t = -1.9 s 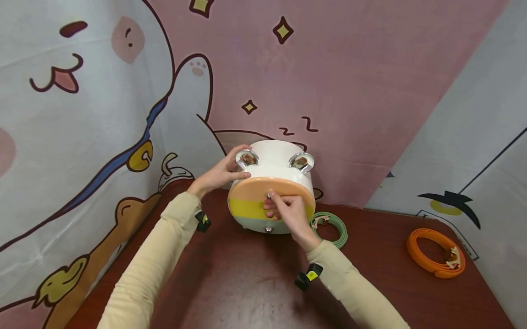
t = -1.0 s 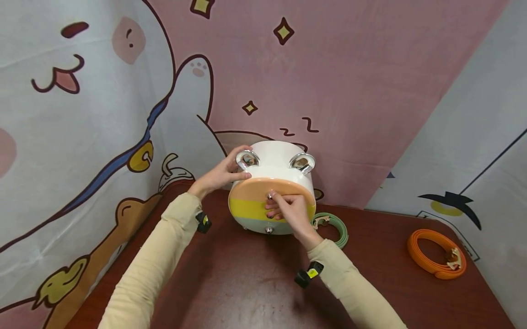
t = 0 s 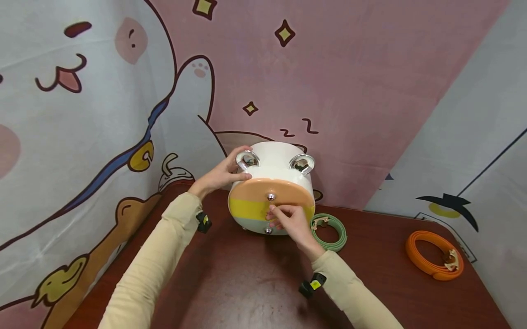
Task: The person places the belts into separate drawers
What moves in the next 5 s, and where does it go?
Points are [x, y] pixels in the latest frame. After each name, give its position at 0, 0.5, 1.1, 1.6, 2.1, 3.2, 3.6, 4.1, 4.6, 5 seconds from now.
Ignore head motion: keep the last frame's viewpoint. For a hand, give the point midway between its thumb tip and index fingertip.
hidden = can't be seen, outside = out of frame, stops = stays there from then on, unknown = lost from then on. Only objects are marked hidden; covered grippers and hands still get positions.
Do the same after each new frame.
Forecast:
yellow drawer: [260, 212] [260, 212] [260, 212] [263, 210] [264, 211] [270, 217] [271, 220] [271, 223] stops
right hand: [275, 210] [275, 222] [269, 220] [272, 216] [270, 220] [271, 230] [271, 233] [271, 240] [270, 246] [270, 248]

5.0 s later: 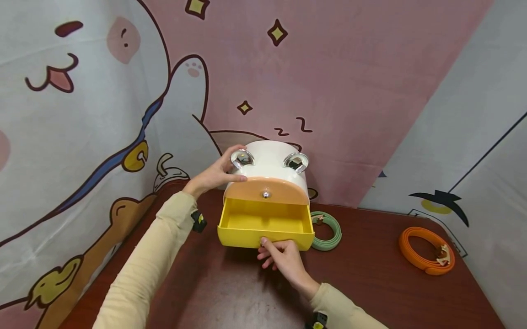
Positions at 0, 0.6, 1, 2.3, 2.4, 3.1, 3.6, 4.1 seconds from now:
right hand: [265, 246] [263, 250] [262, 253] [264, 264] [264, 265] [281, 281] [296, 293] [317, 277]

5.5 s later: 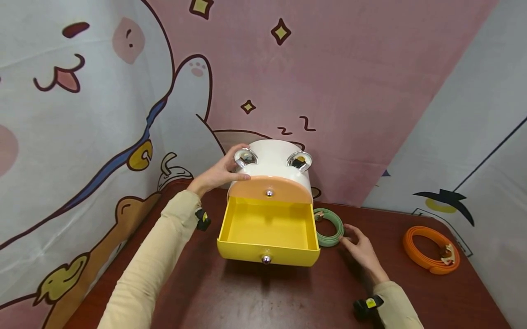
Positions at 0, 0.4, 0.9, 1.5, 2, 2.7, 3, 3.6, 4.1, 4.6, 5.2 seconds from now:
coiled green belt: [327, 228] [327, 228] [328, 226] [329, 231] [331, 234] [333, 234] [335, 233] [339, 229] [343, 227] [346, 225] [348, 220]
right hand: [348, 231] [345, 226] [344, 223] [348, 226] [352, 227] [354, 227] [357, 226] [363, 222] [367, 218] [370, 214] [373, 209]

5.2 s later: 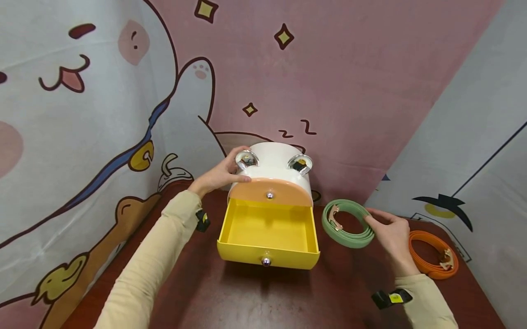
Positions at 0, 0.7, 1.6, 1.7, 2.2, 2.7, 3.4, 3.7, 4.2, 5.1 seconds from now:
coiled green belt: [348, 223] [343, 220] [331, 220] [328, 221] [320, 223] [311, 224] [297, 225] [291, 226] [285, 227] [277, 229]
right hand: [372, 213] [368, 208] [352, 208] [350, 208] [342, 209] [332, 208] [318, 209] [311, 209] [303, 209] [289, 213]

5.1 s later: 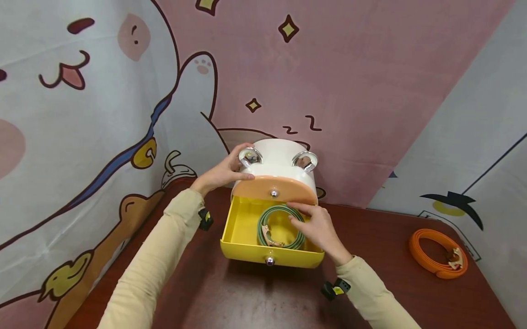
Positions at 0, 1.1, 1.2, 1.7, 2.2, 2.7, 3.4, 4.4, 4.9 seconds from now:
yellow drawer: [255, 236] [255, 236] [255, 236] [255, 236] [255, 236] [255, 236] [255, 236] [269, 236] [266, 234]
right hand: [293, 211] [297, 227] [295, 229] [284, 242] [281, 254] [275, 266] [271, 280] [271, 270] [269, 264]

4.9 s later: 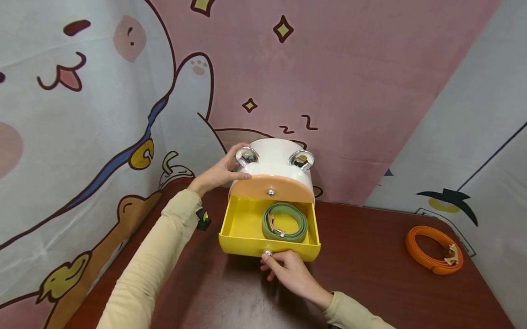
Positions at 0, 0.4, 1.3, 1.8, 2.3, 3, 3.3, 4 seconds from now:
yellow drawer: [259, 229] [259, 227] [260, 224] [262, 222] [265, 218] [267, 214] [268, 212] [268, 207]
right hand: [266, 262] [264, 257] [264, 248] [265, 241] [267, 234] [268, 228] [269, 225] [269, 220]

